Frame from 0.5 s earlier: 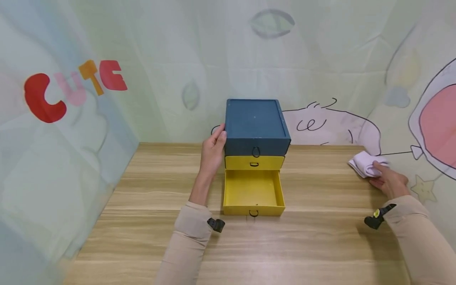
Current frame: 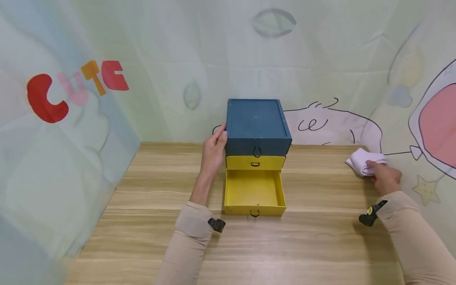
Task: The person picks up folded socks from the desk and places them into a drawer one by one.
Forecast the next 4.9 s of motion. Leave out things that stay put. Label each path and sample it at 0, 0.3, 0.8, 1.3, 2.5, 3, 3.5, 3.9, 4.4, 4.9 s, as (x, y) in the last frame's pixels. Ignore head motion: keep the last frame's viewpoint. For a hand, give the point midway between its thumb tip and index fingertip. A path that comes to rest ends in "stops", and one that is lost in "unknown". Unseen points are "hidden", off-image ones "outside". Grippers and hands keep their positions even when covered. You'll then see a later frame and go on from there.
folded white socks: (364, 162) (362, 161) (341, 164) (313, 168) (260, 186) (249, 187) stops
yellow drawer with black loop handle: (255, 195) (255, 195) (255, 195) (255, 195) (255, 195) (255, 195) (255, 195) (255, 195) (254, 197) (254, 185)
right hand: (363, 163) (357, 160) (337, 164) (314, 166) (258, 178) (248, 181) (251, 180) (252, 194) (245, 216) (244, 193)

